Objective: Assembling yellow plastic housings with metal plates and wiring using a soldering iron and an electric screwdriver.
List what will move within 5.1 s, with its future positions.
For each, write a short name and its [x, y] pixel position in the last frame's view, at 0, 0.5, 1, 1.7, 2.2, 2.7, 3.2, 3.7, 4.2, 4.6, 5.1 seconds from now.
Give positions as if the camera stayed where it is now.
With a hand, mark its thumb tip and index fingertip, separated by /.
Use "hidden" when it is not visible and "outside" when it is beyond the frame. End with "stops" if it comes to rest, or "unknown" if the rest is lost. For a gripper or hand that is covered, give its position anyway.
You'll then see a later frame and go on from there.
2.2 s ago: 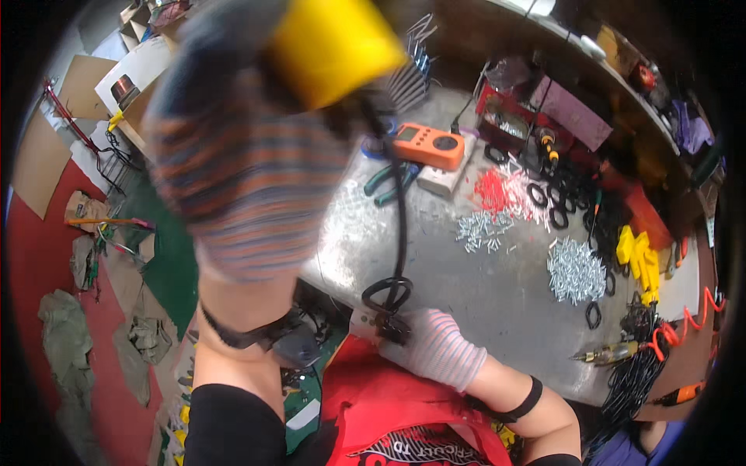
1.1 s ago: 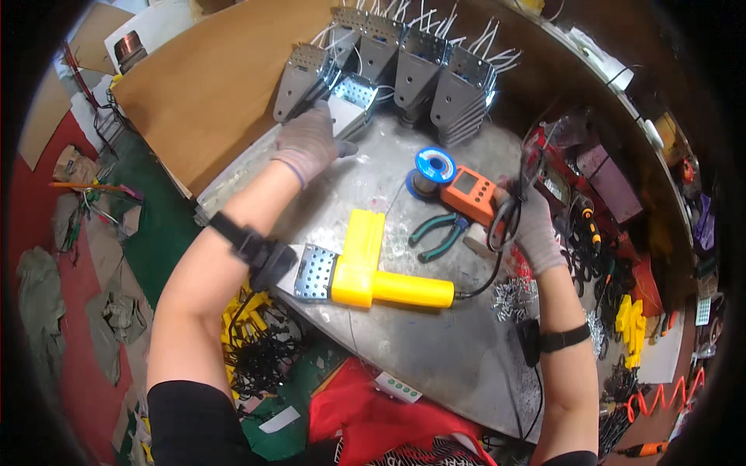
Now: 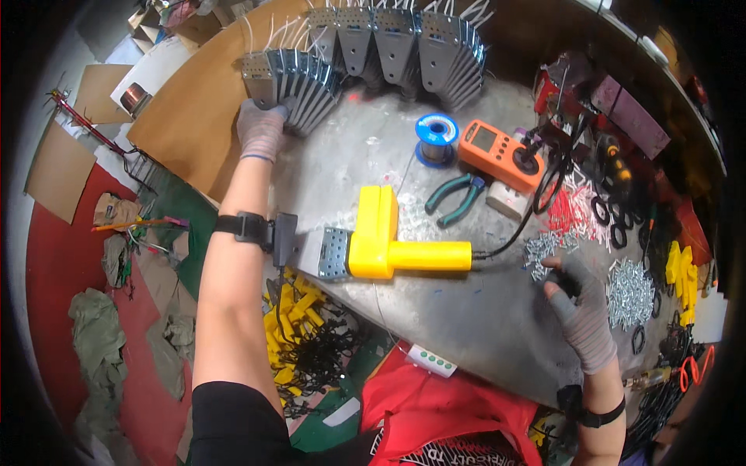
yellow heating tool with metal plate and black cord: [373, 247] [373, 247] [373, 247] [373, 247] [372, 247] [336, 340] [275, 342] hidden hidden hidden hidden
metal plate with perforated bracket and white wires: hidden hidden hidden hidden hidden hidden hidden hidden [227, 70] [548, 350] [559, 348]
black ring gasket: hidden hidden hidden hidden hidden hidden hidden hidden [627, 235] [628, 240] [633, 317]
left hand: [291, 103]/[265, 104] [270, 153]/[255, 152] [429, 374]/[436, 360] [324, 308]/[322, 294] [389, 270]/[384, 230] [412, 370]/[418, 361] [302, 360]/[301, 355] [238, 218]/[230, 206] [258, 77]/[245, 77] [509, 372]/[553, 317] [552, 368]/[577, 333]
right hand: [553, 287]/[552, 265] [526, 341]/[526, 323] [437, 373]/[443, 361] [458, 249]/[461, 235] [532, 132]/[524, 98] [583, 250]/[574, 184] [496, 357]/[476, 326] [514, 371]/[509, 333] [604, 364]/[607, 348] [623, 256]/[621, 243] [621, 317]/[619, 312]

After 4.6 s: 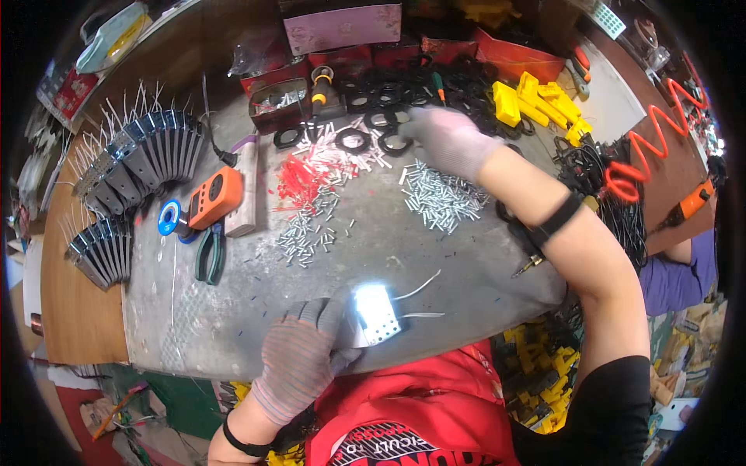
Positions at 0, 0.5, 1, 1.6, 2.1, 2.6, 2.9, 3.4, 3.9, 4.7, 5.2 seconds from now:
metal plate with perforated bracket and white wires: [371, 315] [368, 312] [406, 295] [387, 324] hidden hidden hidden hidden hidden hidden hidden
black ring gasket: [395, 142] [423, 225] [420, 282] hidden hidden hidden hidden hidden hidden hidden hidden
small bunch of yellow plastic housings: hidden hidden hidden outside [469, 13] [499, 13] [560, 89] [577, 119] hidden hidden hidden
bunch of yellow plastic housings: hidden hidden hidden hidden hidden hidden [470, 1] [504, 18] [506, 23] [491, 15] [518, 21]
left hand: [351, 356]/[340, 289] [382, 331]/[375, 286] [388, 325]/[395, 277] [369, 313]/[385, 283] [343, 322]/[337, 297] [357, 333]/[339, 301] [358, 325]/[342, 296] [345, 333]/[339, 310] [333, 328]/[336, 325] [333, 349]/[336, 346] [338, 337]/[344, 334]
right hand: [420, 153]/[410, 144] [437, 222]/[441, 215] [446, 308]/[430, 290] [501, 114]/[493, 85] [482, 36]/[475, 10] [506, 31]/[510, 16] [565, 91]/[563, 58] [469, 9]/[484, 2] [512, 31]/[528, 26] [496, 12]/[514, 7] [540, 31]/[540, 25]

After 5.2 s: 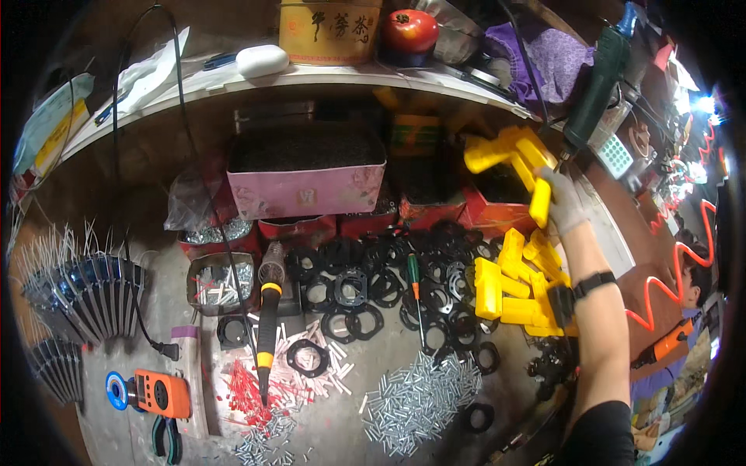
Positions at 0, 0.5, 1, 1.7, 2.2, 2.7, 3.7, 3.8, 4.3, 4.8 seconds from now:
bunch of yellow plastic housings: [515, 161] [545, 260] stops
bunch of yellow plastic housing shells: hidden [433, 105] [446, 110] [433, 100] [437, 97] [404, 123] [433, 161] [440, 209] [494, 270] [467, 257]
right hand: [538, 173]/[537, 160] [515, 240]/[522, 191] [382, 113]/[387, 100] [384, 82]/[393, 69] [431, 104]/[442, 88] [412, 112]/[406, 96] [433, 147]/[441, 127] [450, 154]/[441, 151] [508, 210]/[495, 203] [477, 179]/[483, 173]

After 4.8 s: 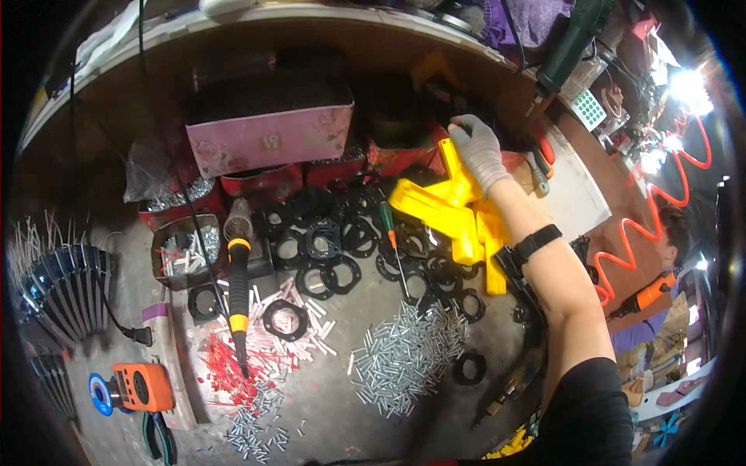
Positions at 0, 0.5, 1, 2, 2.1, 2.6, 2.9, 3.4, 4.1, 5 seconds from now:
bunch of yellow plastic housing shells: [443, 204] [419, 193] stops
single yellow plastic housing: hidden hidden hidden hidden hidden hidden hidden [500, 177] [447, 200] outside
left hand: outside [304, 465]/[301, 453] [304, 459]/[303, 449] [299, 450]/[303, 441] [297, 453]/[301, 444] outside/[297, 465] outside outside/[299, 462] outside outside
right hand: [450, 126]/[455, 120] [398, 122]/[401, 115] [391, 83]/[399, 67] [365, 95]/[378, 68] [373, 97]/[384, 72] [519, 221]/[511, 202] [509, 272]/[509, 237] [504, 210]/[503, 204] [468, 194]/[473, 173] outside

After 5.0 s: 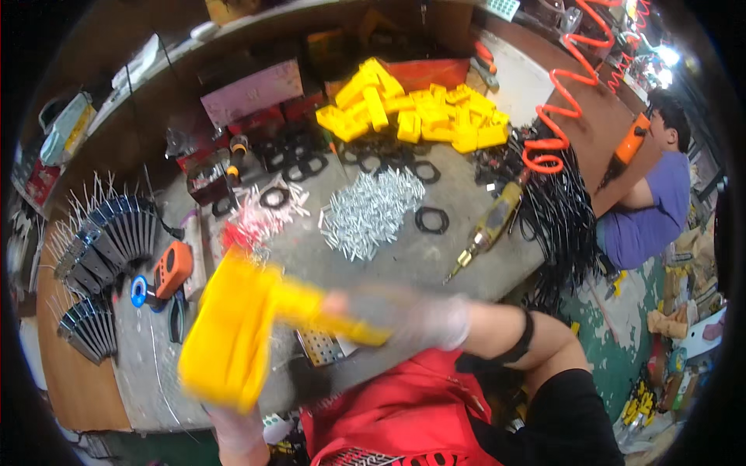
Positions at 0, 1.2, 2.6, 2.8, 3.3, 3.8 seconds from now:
metal plate with perforated bracket and white wires: [332, 345] [332, 345] [327, 342] [329, 344] [337, 342] [344, 335]
black ring gasket: [431, 220] [430, 215] [306, 347] [314, 343] stops
single yellow plastic housing: [245, 320] [260, 395] [300, 376] [308, 374] [309, 374] [312, 380]
left hand: [186, 343]/[212, 310] [245, 396]/[236, 378] [317, 368]/[296, 324] [323, 363]/[305, 325] [329, 364]/[316, 320] [325, 362]/[326, 334]
right hand: [327, 321]/[319, 317] [421, 215]/[425, 206] [325, 334]/[315, 326] [328, 335]/[320, 329] [333, 350]/[326, 334] [362, 334]/[360, 320]

